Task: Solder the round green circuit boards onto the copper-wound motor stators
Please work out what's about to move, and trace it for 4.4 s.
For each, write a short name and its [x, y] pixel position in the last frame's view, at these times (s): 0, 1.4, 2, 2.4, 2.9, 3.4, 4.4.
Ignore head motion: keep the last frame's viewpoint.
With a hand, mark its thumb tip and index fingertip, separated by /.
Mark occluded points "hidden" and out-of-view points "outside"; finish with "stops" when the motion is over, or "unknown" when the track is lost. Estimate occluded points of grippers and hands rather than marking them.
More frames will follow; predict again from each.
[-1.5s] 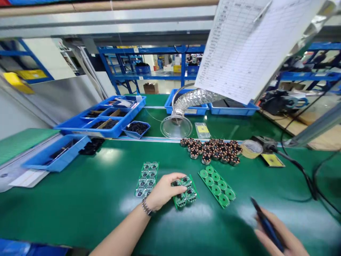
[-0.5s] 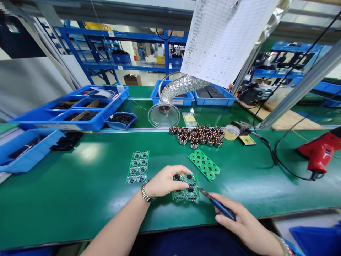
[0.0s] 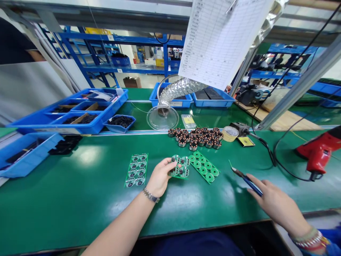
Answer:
blue-handled cutting pliers: [248, 182] [216, 203] [254, 180] [244, 181] [238, 196] [216, 205] [254, 185]
small green panel of four round circuit boards: [180, 167] [189, 183] [185, 179] stops
green panel of eight round circuit boards: [137, 170] [137, 170] [137, 170] [143, 167] [140, 173] [185, 188] [184, 183]
bunch of thin green board edge strips: [231, 165] [239, 169] stops
left hand: [178, 162]/[177, 161] [188, 170]/[190, 164] [171, 167]/[167, 159] [149, 169]/[136, 157] [148, 165]/[139, 156] [186, 178]/[183, 165] [180, 173]/[179, 169]
right hand: [248, 188]/[246, 175] [215, 211]/[206, 192] [253, 186]/[254, 174] [242, 189]/[240, 171] [233, 207]/[230, 184] [215, 216]/[207, 193] [253, 191]/[249, 177]

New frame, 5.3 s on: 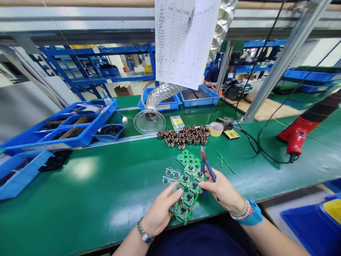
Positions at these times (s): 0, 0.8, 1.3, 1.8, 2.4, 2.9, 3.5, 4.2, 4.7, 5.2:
blue-handled cutting pliers: [207, 168] [202, 192] [236, 163] [239, 170] [213, 181] [208, 185] [217, 175] [207, 180] [206, 191] [226, 168]
green panel of eight round circuit boards: [188, 193] [176, 189] [161, 176] [158, 173] stops
green panel of eight round circuit boards: [189, 160] [189, 160] [189, 160] [198, 162] [183, 167] [179, 175] [173, 160] [175, 160] [179, 167] [180, 164]
left hand: [178, 187]/[182, 181] [175, 185]/[177, 181] [160, 174]/[158, 166] [192, 165]/[198, 163] [178, 161]/[182, 159] [179, 164]/[181, 163] [176, 161]/[174, 152] [177, 162]/[174, 152] [178, 165]/[180, 159] [178, 170]/[175, 152]
right hand: [199, 181]/[200, 170] [200, 201]/[191, 185] [236, 169]/[235, 159] [235, 175]/[233, 161] [211, 189]/[206, 173] [210, 193]/[202, 182] [218, 180]/[214, 165] [208, 189]/[202, 173] [208, 200]/[199, 183] [228, 174]/[226, 161]

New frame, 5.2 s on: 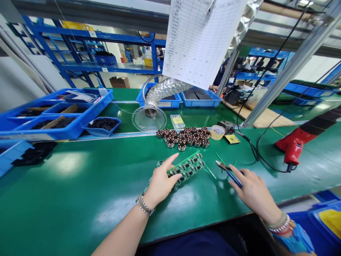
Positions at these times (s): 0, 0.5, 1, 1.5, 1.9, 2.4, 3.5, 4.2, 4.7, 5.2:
blue-handled cutting pliers: [230, 174] [207, 191] [209, 195] [207, 202] [229, 177] [240, 165] [256, 168] stops
green panel of eight round circuit boards: [186, 169] [178, 189] [177, 193] [177, 206] [160, 177] [163, 178] [163, 177] [164, 177] [165, 176] [168, 174]
bunch of thin green board edge strips: [221, 163] [221, 163] [221, 163] [221, 163] [221, 163] [221, 163] [202, 170] [223, 164] outside hidden
left hand: [181, 175]/[178, 154] [182, 172]/[177, 162] [182, 174]/[179, 163] [182, 179]/[179, 165] [162, 155]/[157, 149] [167, 164]/[163, 154] [167, 161]/[164, 154] [167, 161]/[163, 154] [170, 166]/[164, 157] [176, 180]/[168, 163]
right hand: [230, 180]/[229, 167] [208, 200]/[200, 180] [208, 205]/[200, 186] [208, 216]/[198, 211] [225, 185]/[219, 171] [238, 171]/[241, 160] [200, 174]/[205, 168] [215, 163]/[216, 165] [260, 255]/outside [250, 236]/[251, 235]

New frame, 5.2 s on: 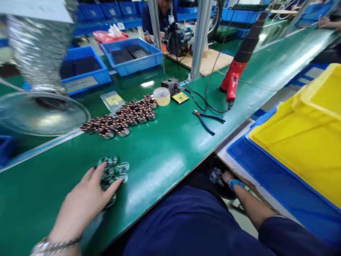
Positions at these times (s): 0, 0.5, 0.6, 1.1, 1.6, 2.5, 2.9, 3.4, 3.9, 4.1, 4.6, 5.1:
green panel of eight round circuit boards: [108, 174] [64, 173] [61, 163] [56, 148] [59, 162] [62, 169] [67, 174] [60, 174] [65, 167] [62, 166] [52, 166] [54, 168]
left hand: [121, 175]/[107, 162] [81, 171]/[51, 156] [81, 166]/[41, 150] [90, 173]/[53, 152] [56, 166]/[58, 154] [70, 175]/[75, 168] [65, 173]/[58, 173] [60, 175]/[55, 170] [65, 167]/[63, 167] [61, 168]/[55, 168] [62, 168]/[56, 165] [63, 163]/[51, 166]
right hand: [216, 172]/[217, 170] [172, 195]/[166, 195] [127, 186]/[125, 180] [52, 161]/[76, 155] [53, 165]/[70, 162] [44, 159]/[49, 152] [50, 158]/[56, 154] [45, 166]/[54, 160] [56, 158]/[60, 152] [69, 153]/[72, 148] [41, 174]/[52, 161] [51, 169]/[61, 160]

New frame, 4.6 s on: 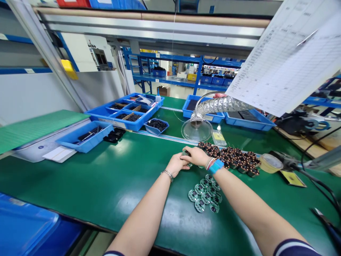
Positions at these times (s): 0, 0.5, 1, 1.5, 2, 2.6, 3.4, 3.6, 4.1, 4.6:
green panel of eight round circuit boards: [202, 193] [202, 193] [202, 193] [202, 193] [202, 193] [202, 193] [202, 193] [202, 193] [202, 193] [205, 181]
green panel of eight round circuit boards: [186, 156] [183, 156] [190, 156] [192, 156] stops
left hand: [192, 162]/[190, 157] [190, 158]/[185, 155] [187, 157]/[187, 150] [187, 157]/[189, 153] [190, 156]/[192, 155] [194, 162]/[194, 159] [192, 161]/[193, 156] [190, 158]/[192, 155] [189, 156]/[190, 153] [207, 178]/[205, 177]
right hand: [182, 156]/[184, 151] [182, 156]/[185, 153] [192, 151]/[192, 148] [196, 156]/[196, 153] [200, 161]/[200, 157] [195, 156]/[196, 152] [193, 152]/[194, 148] [193, 153]/[194, 149] [213, 175]/[211, 171] [214, 176]/[214, 174]

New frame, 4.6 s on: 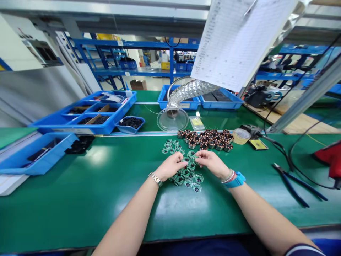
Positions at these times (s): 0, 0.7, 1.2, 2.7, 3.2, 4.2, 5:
green panel of eight round circuit boards: [186, 167] [193, 163] [186, 166] [166, 156] [166, 153] [165, 151] [169, 148]
left hand: [187, 164]/[185, 163] [188, 160]/[190, 161] [189, 168]/[184, 157] [169, 156]/[166, 150] [170, 153]/[165, 150] [168, 150]/[164, 150] [171, 151]/[169, 150]
right hand: [193, 160]/[194, 159] [192, 156]/[194, 159] [190, 157]/[193, 161] [171, 142]/[171, 139] [170, 147]/[171, 145] [168, 146]/[169, 142] [167, 145]/[168, 143]

